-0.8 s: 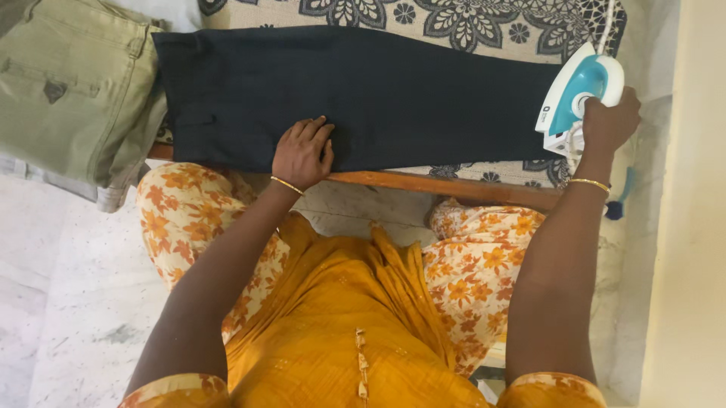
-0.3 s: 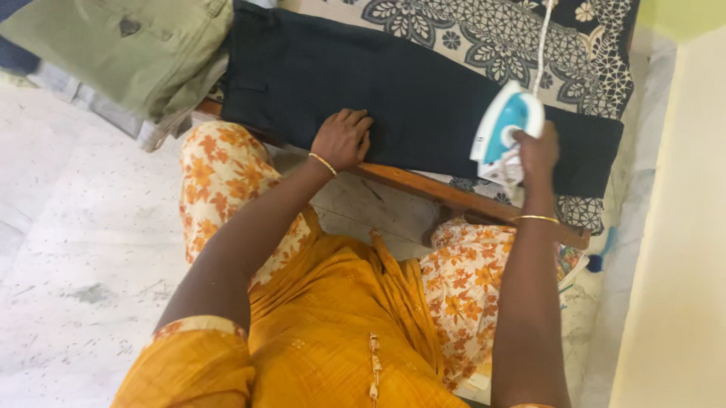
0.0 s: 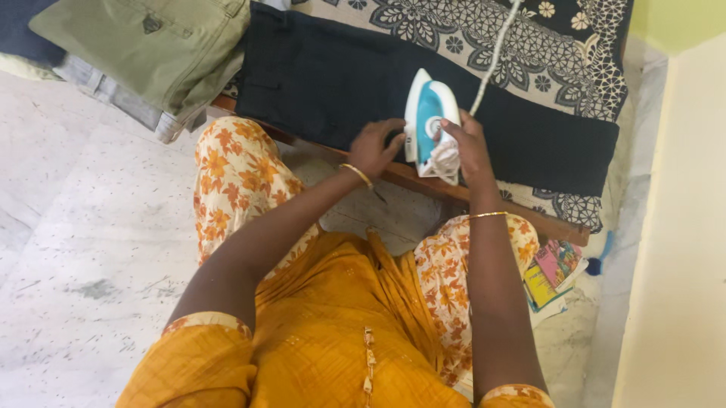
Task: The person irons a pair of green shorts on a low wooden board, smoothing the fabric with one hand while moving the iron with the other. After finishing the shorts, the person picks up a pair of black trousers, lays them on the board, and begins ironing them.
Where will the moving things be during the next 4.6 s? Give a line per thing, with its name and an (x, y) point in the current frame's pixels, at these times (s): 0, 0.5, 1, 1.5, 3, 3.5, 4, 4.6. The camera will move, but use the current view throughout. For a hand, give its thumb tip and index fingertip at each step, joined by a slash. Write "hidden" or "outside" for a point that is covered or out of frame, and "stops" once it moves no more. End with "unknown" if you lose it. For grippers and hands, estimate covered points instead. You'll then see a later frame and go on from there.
white and teal clothes iron: (432, 125) (438, 125) (465, 130) (360, 73) (404, 64) (440, 83) (477, 132) (495, 121)
left hand: (405, 135)/(402, 122) (475, 108)/(468, 124) (508, 120)/(493, 138) (391, 47)/(376, 47) (431, 43)/(400, 42) (469, 70)/(439, 67) (510, 122)/(483, 123) (465, 135)/(465, 132)
right hand: (443, 121)/(439, 113) (457, 143)/(470, 117) (494, 146)/(505, 133) (492, 131)/(500, 114) (466, 154)/(470, 135) (481, 157)/(485, 139) (503, 144)/(521, 116) (497, 136)/(513, 123)

